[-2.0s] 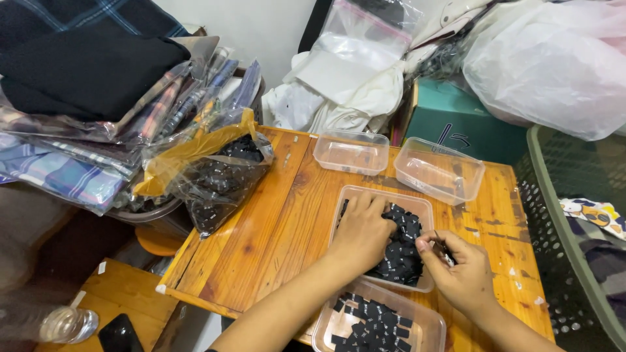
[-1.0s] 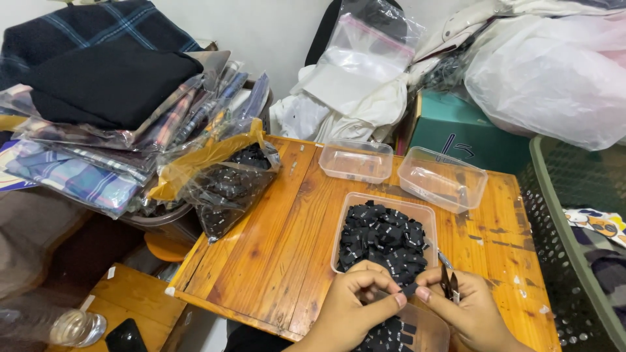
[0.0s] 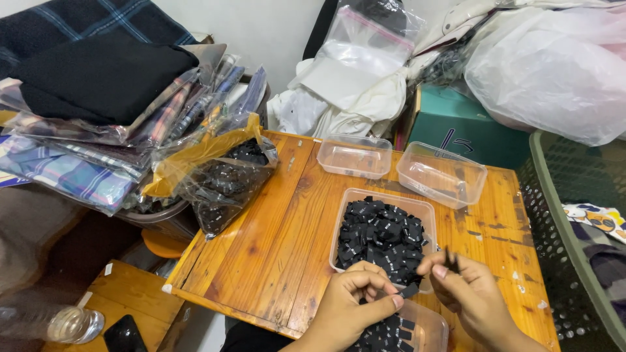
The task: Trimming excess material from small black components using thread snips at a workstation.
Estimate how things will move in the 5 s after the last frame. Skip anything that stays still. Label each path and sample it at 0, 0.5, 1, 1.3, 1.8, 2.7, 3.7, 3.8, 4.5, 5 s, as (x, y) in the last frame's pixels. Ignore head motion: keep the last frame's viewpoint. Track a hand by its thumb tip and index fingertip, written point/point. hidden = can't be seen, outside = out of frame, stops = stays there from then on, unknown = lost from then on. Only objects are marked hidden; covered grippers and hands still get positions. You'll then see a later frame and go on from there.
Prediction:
black thread snips: (451, 264) (444, 282) (443, 280) (445, 281) (439, 280) (441, 278) (441, 281) (436, 294) (412, 299) (410, 298)
right hand: (437, 267)/(419, 273) (414, 282)/(412, 293) (414, 281)/(411, 291) (414, 282)/(412, 295) (417, 282)/(403, 283) (420, 277)/(413, 291) (423, 282)/(413, 288) (445, 270)/(412, 303) (416, 286)/(417, 322) (412, 285)/(415, 320)

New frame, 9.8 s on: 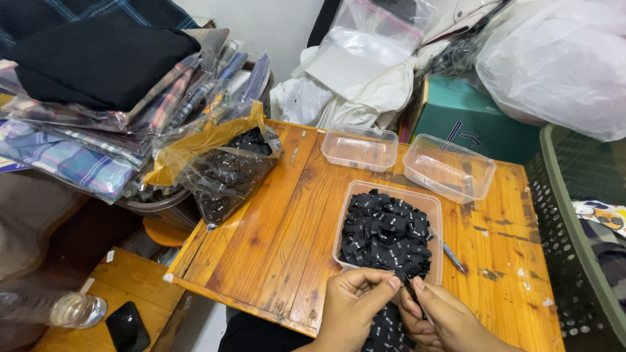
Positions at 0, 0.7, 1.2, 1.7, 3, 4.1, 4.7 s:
black thread snips: (414, 294) (412, 294) (412, 293) (410, 293) (413, 294) (447, 286) (442, 283)
small black fabric label: (400, 277) (400, 277) (399, 277) (400, 277) (399, 276) (410, 291) (409, 290)
left hand: (397, 280)/(399, 279) (397, 281)/(396, 278) (396, 281)/(397, 278) (396, 280)/(397, 279) (397, 279)/(398, 279) (406, 295)/(410, 290) (405, 292)/(408, 293)
right hand: (413, 277)/(416, 314) (412, 277)/(413, 313) (411, 277)/(413, 314) (412, 278)/(413, 315) (412, 275)/(410, 313) (417, 286)/(414, 288) (414, 284)/(410, 291)

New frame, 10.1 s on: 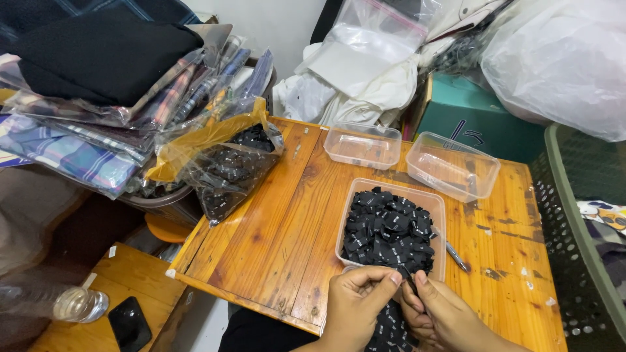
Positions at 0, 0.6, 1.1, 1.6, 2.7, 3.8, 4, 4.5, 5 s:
black thread snips: (414, 288) (414, 288) (440, 283) (440, 283) (441, 286) (430, 289) (420, 291) stops
small black fabric label: (402, 273) (402, 273) (408, 289) (406, 284) (408, 298) (409, 291) stops
left hand: (397, 276)/(402, 276) (397, 277)/(402, 276) (406, 287)/(412, 290) (402, 286)/(397, 280) (414, 308)/(405, 306) (407, 293)/(410, 293) (410, 296)/(415, 300) (409, 294)/(413, 297) (409, 294)/(412, 293)
right hand: (416, 272)/(414, 309) (416, 270)/(414, 309) (409, 286)/(412, 290) (413, 288)/(414, 291) (411, 293)/(412, 301) (431, 268)/(419, 314) (420, 280)/(425, 322) stops

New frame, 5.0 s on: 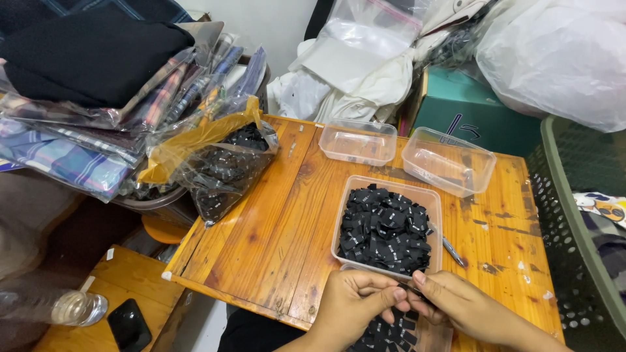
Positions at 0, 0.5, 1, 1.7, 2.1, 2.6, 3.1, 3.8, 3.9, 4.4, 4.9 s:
black thread snips: (414, 289) (412, 288) (412, 288) (412, 289) (425, 285) (449, 265) (463, 240) (438, 242) (439, 239) stops
left hand: (404, 292)/(408, 291) (403, 288)/(406, 290) (401, 288)/(404, 291) (403, 289)/(406, 290) (396, 282)/(407, 284) (386, 280)/(397, 286) (371, 254)/(374, 255) (359, 246)/(362, 243) (353, 241)/(357, 239) (381, 249)/(359, 246) (367, 230)/(367, 236)
right hand: (413, 275)/(425, 318) (413, 276)/(427, 319) (413, 276)/(427, 317) (410, 275)/(428, 317) (425, 260)/(428, 307) (463, 264)/(440, 290) (447, 239)/(436, 242) (424, 249)/(436, 259) (424, 246)/(440, 258) (417, 243)/(424, 233) (418, 240)/(423, 233)

